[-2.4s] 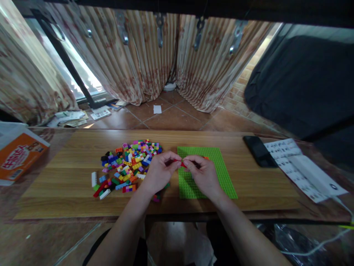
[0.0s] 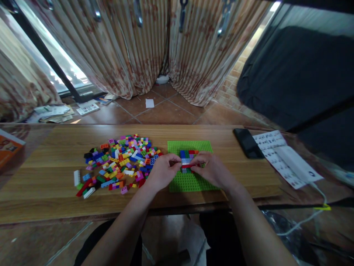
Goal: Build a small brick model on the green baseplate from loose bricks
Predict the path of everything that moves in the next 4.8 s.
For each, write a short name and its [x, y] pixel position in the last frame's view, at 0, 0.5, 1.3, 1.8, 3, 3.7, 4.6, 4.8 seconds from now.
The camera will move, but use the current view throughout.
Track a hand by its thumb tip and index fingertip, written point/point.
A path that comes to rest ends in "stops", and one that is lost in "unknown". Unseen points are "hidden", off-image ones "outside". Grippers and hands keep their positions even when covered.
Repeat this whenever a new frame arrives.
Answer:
left hand: [180, 165]/[184, 165] [180, 165]/[183, 164] [183, 163]/[182, 164] [183, 163]/[183, 164] [146, 146]/[152, 151] [28, 145]/[38, 147] [36, 144]/[46, 146] [37, 144]/[46, 146]
right hand: [192, 168]/[189, 168] [192, 167]/[193, 167] [193, 163]/[198, 162] [192, 163]/[197, 163] [158, 164]/[160, 169] [103, 195]/[101, 190] [108, 186]/[106, 184] [108, 189]/[107, 187]

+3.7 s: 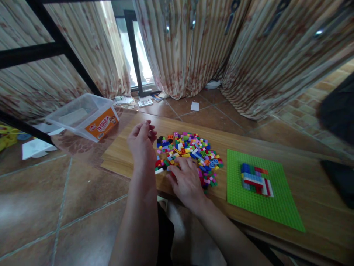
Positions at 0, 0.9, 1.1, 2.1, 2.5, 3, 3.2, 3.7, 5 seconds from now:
long light blue brick: hidden hidden [172, 170] [235, 162] [251, 175] [253, 184] stops
left hand: [149, 121]/[150, 124] [153, 122]/[153, 125] [154, 122]/[154, 124] [236, 166]/[240, 166] [248, 174]/[245, 179] [247, 178]/[243, 184] [247, 180]/[243, 186] [248, 181]/[239, 185] [248, 171]/[241, 183]
right hand: [170, 175]/[168, 171] [173, 170]/[171, 167] [172, 172]/[171, 170] [237, 164]/[233, 155] [282, 163]/[273, 165] [296, 165]/[285, 167] [295, 165]/[284, 166] [282, 168]/[273, 170] [286, 165]/[286, 178]

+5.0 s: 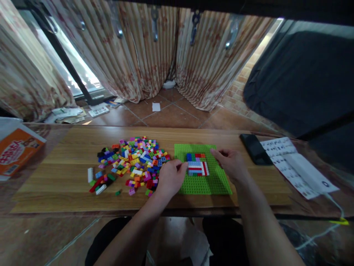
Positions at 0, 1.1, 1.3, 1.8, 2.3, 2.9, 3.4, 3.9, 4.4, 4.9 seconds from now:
long white brick: [90, 174] [90, 174] [88, 181] [154, 162] [193, 173] [196, 173] stops
left hand: [186, 162]/[182, 175] [90, 171]/[87, 177] [91, 174]/[91, 176] [149, 156]/[150, 155] [188, 174]/[187, 175] [190, 175]/[192, 177] [190, 173]/[192, 175] [190, 173]/[191, 174] [190, 174]/[191, 175] [188, 172]/[190, 171]
right hand: [209, 149]/[213, 159] [196, 148]/[199, 156] [196, 148]/[199, 155] [203, 145]/[204, 153] [208, 145]/[209, 153] [209, 146]/[210, 154] [208, 146]/[209, 154] [199, 158]/[201, 161] [198, 171]/[205, 172] [200, 165]/[206, 168]

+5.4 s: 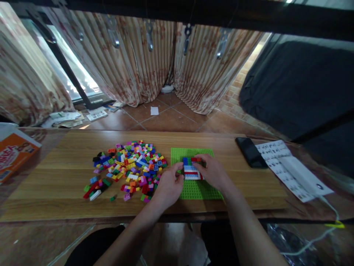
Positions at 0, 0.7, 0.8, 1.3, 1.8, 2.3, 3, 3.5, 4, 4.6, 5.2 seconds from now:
left hand: [181, 176]/[186, 165] [165, 165]/[168, 158] [161, 164]/[164, 158] [141, 159]/[145, 156] [89, 154]/[89, 151] [89, 153]/[90, 149] [76, 150]/[79, 149] [87, 158]/[92, 156] [96, 175]/[100, 174] [96, 179]/[102, 174] [102, 180]/[101, 176]
right hand: [194, 163]/[193, 159] [176, 162]/[180, 152] [175, 163]/[179, 153] [177, 163]/[180, 153] [134, 213]/[132, 181] [117, 186]/[120, 163] [84, 221]/[78, 204] [109, 200]/[105, 185] [129, 179]/[127, 167] [140, 164]/[149, 154] [141, 164]/[143, 157]

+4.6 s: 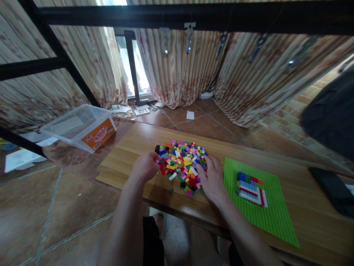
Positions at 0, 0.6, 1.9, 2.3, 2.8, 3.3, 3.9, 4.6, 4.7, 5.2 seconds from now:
long red brick: [163, 168] hidden hidden hidden [242, 168] [258, 170] [251, 173] stops
left hand: [157, 166]/[160, 163] [161, 169]/[159, 165] [163, 166]/[161, 167] [181, 155]/[181, 159] [233, 165]/[230, 169] [237, 165]/[241, 164] [239, 169]/[242, 170] [242, 168]/[242, 173] [242, 168]/[242, 173] [242, 168]/[242, 170]
right hand: [198, 165]/[202, 156] [202, 164]/[200, 158] [207, 168]/[202, 164] [226, 164]/[220, 159] [235, 171]/[229, 168] [260, 172]/[254, 172] [253, 175]/[248, 173] [254, 175]/[248, 174] stops

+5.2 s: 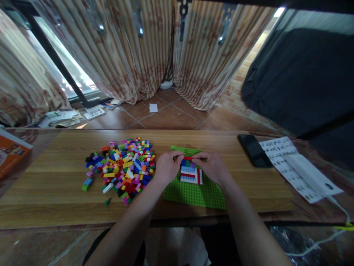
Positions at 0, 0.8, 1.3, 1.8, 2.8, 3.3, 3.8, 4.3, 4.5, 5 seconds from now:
left hand: [182, 156]/[185, 157] [182, 157]/[186, 161] [183, 157]/[186, 160] [182, 157]/[184, 160] [178, 162]/[183, 159] [177, 164]/[183, 159] [151, 153]/[157, 150] [94, 157]/[101, 154] [88, 165]/[94, 158] [87, 162]/[94, 156]
right hand: [193, 160]/[190, 161] [195, 159]/[192, 162] [194, 160]/[192, 162] [195, 160]/[192, 162] [199, 155]/[197, 159] [199, 153]/[197, 160] [201, 151]/[200, 156] [201, 150]/[201, 155] [200, 150]/[200, 153] [200, 150]/[199, 152]

